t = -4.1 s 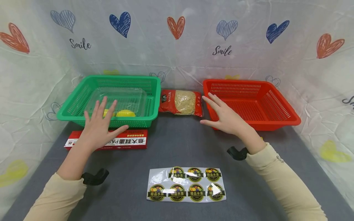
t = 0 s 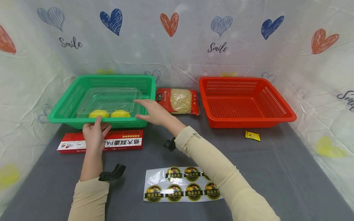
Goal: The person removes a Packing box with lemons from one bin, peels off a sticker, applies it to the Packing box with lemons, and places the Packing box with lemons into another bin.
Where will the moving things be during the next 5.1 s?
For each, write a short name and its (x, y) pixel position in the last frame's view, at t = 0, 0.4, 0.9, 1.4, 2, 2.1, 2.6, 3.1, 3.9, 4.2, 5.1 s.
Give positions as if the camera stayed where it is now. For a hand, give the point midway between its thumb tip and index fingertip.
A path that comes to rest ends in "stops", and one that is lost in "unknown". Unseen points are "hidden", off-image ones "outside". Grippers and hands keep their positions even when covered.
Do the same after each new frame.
right hand: (133, 109) (128, 108) (126, 103) (126, 101) (127, 100) (127, 100) (125, 99) (125, 100) (125, 100) (126, 100) (128, 94)

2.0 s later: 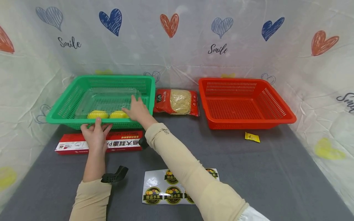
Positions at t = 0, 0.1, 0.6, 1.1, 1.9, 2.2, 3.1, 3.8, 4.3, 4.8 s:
clear plastic box with two lemons: (110, 104) (110, 104) (110, 104) (110, 104) (109, 103) (109, 103) (107, 100) (108, 97) (110, 92) (118, 91)
right hand: (126, 101) (126, 101) (124, 100) (125, 101) (125, 101) (125, 100) (127, 95) (128, 92) (132, 87) (143, 84)

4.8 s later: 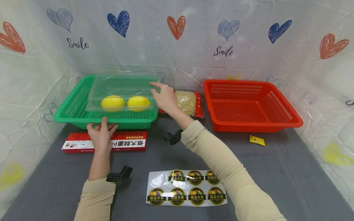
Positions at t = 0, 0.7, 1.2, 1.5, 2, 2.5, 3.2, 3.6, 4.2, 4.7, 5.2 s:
clear plastic box with two lemons: (125, 91) (141, 92) (158, 97) (164, 100) (175, 108) (183, 118) (187, 132) (187, 139) (185, 146) (184, 143) (183, 139)
right hand: (149, 85) (169, 87) (187, 93) (195, 97) (204, 107) (214, 117) (218, 130) (218, 138) (214, 145) (212, 144) (210, 140)

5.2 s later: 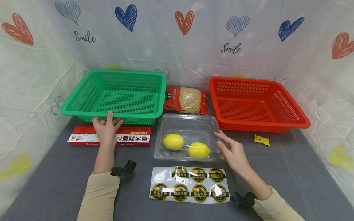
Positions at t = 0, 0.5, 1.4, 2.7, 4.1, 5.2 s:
left hand: (105, 113) (105, 114) (106, 113) (105, 112) (122, 123) (133, 136)
right hand: (215, 138) (213, 138) (213, 139) (213, 139) (217, 139) (218, 145)

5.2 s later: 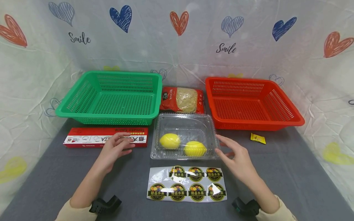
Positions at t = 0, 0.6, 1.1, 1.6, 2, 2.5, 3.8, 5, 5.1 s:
left hand: (129, 137) (136, 147) (147, 157) (151, 163) (155, 166) (158, 171) (164, 176) stops
right hand: (215, 144) (210, 151) (196, 160) (189, 167) (185, 172) (181, 172) (178, 170) (180, 174) (180, 174)

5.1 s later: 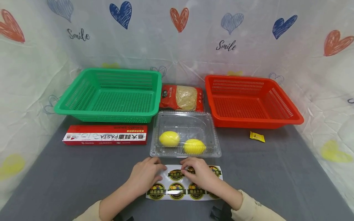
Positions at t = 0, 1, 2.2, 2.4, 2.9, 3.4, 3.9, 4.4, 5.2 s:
round black and gold sticker: (176, 174) (178, 172) (182, 170) (182, 170) (181, 169) (181, 165) (182, 162) (184, 154) (185, 136)
left hand: (163, 174) (164, 171) (166, 172) (169, 172) (172, 171) (172, 167) (172, 164) (175, 155) (178, 136)
right hand: (180, 172) (181, 172) (186, 169) (185, 169) (184, 167) (185, 163) (188, 163) (190, 157) (192, 139)

